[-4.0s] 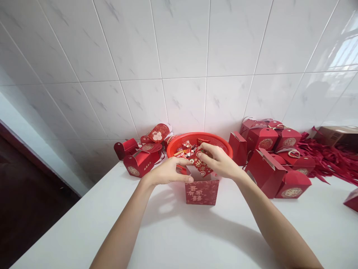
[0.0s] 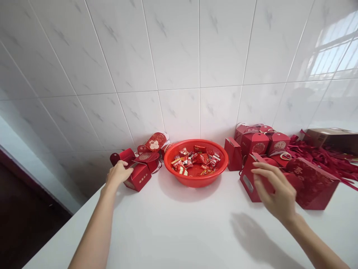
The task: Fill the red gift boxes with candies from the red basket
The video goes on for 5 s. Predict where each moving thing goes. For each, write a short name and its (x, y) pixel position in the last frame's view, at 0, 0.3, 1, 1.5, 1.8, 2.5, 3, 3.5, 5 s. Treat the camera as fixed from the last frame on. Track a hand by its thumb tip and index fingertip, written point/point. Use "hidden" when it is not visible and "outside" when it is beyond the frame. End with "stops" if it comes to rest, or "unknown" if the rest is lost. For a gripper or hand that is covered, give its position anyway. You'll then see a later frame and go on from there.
red gift box with gold emblem: (138, 176) (163, 198) (194, 206) (202, 216) (209, 209) (212, 210) stops
bunch of red-gold and pink candy packets: hidden hidden hidden hidden hidden hidden (200, 157) (201, 156) (216, 145)
left hand: (136, 165)/(127, 166) (151, 175)/(152, 176) (186, 188)/(180, 197) (186, 228)/(186, 207) (197, 215)/(188, 205) (192, 180)/(194, 177) (194, 183)/(195, 181) (195, 163)/(199, 156) unknown
right hand: (255, 176)/(251, 174) (197, 196)/(188, 194) (204, 210)/(201, 201) (215, 231)/(206, 206) (216, 215)/(209, 196) (203, 167)/(203, 164) (209, 179)/(202, 175) (201, 164)/(199, 152) (214, 140)/(215, 142)

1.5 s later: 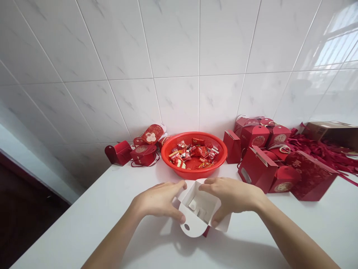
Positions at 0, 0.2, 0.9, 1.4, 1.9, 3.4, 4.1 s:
red gift box with gold emblem: (200, 208) (206, 201) stops
bunch of red-gold and pink candy packets: hidden hidden hidden (198, 150) (199, 149) (214, 137) (213, 138)
left hand: (183, 221)/(183, 200) (194, 208)/(185, 198) (189, 173)/(191, 170) (192, 175)/(192, 174) (193, 156)/(197, 149) unknown
right hand: (212, 224)/(204, 199) (213, 208)/(206, 189) (201, 160)/(201, 157) (207, 172)/(200, 168) (199, 157)/(197, 144) (213, 132)/(213, 135) (211, 135)/(212, 135)

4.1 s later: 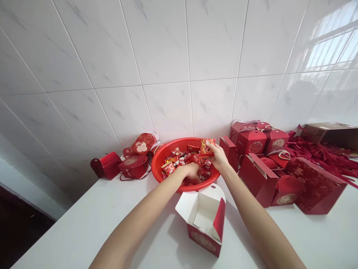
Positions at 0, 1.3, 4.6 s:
left hand: (201, 181)/(199, 178) (200, 174)/(205, 170) (206, 165)/(206, 162)

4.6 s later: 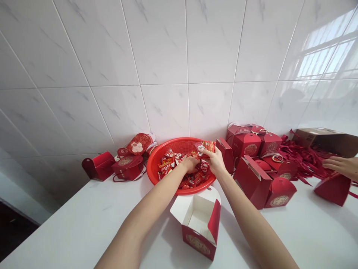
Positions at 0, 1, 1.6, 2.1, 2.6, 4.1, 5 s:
red gift box with gold emblem: (200, 226) (200, 226) (200, 226) (200, 226) (200, 226) (200, 234) (207, 236)
bunch of red-gold and pink candy packets: (206, 149) (203, 146) (195, 148) (208, 149) (208, 154) (200, 214) (201, 236)
red and white wrapped candy: (194, 157) (189, 147) (180, 168) (183, 176) (186, 187) hidden hidden
left hand: (202, 167)/(202, 163) (192, 146)/(191, 143) (181, 175)/(178, 162) (180, 183)/(181, 169) (187, 189)/(187, 181) (181, 247)/(186, 217) (203, 264)/(210, 224)
right hand: (199, 149)/(205, 146) (199, 147)/(201, 143) (193, 157)/(193, 145) (204, 162)/(205, 145) (204, 169)/(204, 149) (208, 214)/(198, 214) (224, 205)/(214, 187)

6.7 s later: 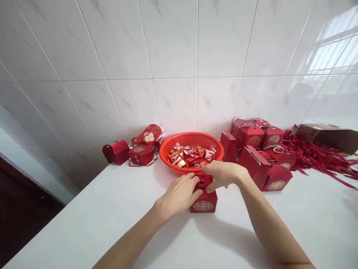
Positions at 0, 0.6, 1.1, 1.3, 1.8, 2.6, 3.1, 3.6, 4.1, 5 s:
red gift box with gold emblem: (204, 196) (203, 205) (330, 166) (316, 169) (300, 176) stops
red gift box with cord handles: (142, 155) (142, 155) (142, 155) (142, 155) (142, 155) (144, 161) (146, 165) (213, 207) (213, 219) (214, 215)
right hand: (202, 188)/(206, 178) (200, 217)/(198, 192) (330, 165)/(338, 151) (306, 163)/(309, 156) (294, 158)/(298, 157) (223, 208)/(215, 202) (221, 207)/(213, 199) (225, 202)/(218, 187) (218, 222)/(210, 197) (229, 216)/(221, 196)

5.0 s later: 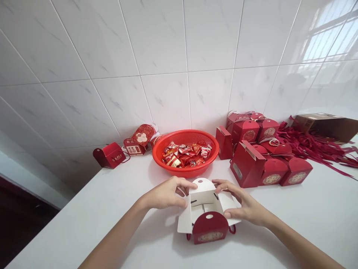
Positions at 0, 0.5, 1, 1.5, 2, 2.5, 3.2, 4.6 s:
red gift box with cord handles: (208, 217) (203, 207) stops
dark red wrapped candies: hidden hidden hidden hidden (195, 157) (208, 141) (234, 187) (237, 194)
left hand: (188, 206)/(200, 189) (184, 152)/(187, 150) (194, 145)/(193, 142) (194, 152)/(191, 154) (198, 158)/(191, 157) (217, 140)/(212, 142) (242, 212)/(251, 176) (195, 149)/(195, 141)
right hand: (223, 216)/(216, 195) (231, 188)/(217, 175) (222, 195)/(215, 181) (220, 197)/(212, 184) (219, 198)/(211, 185) (230, 176)/(220, 176) (240, 176)/(227, 179) (233, 194)/(225, 184)

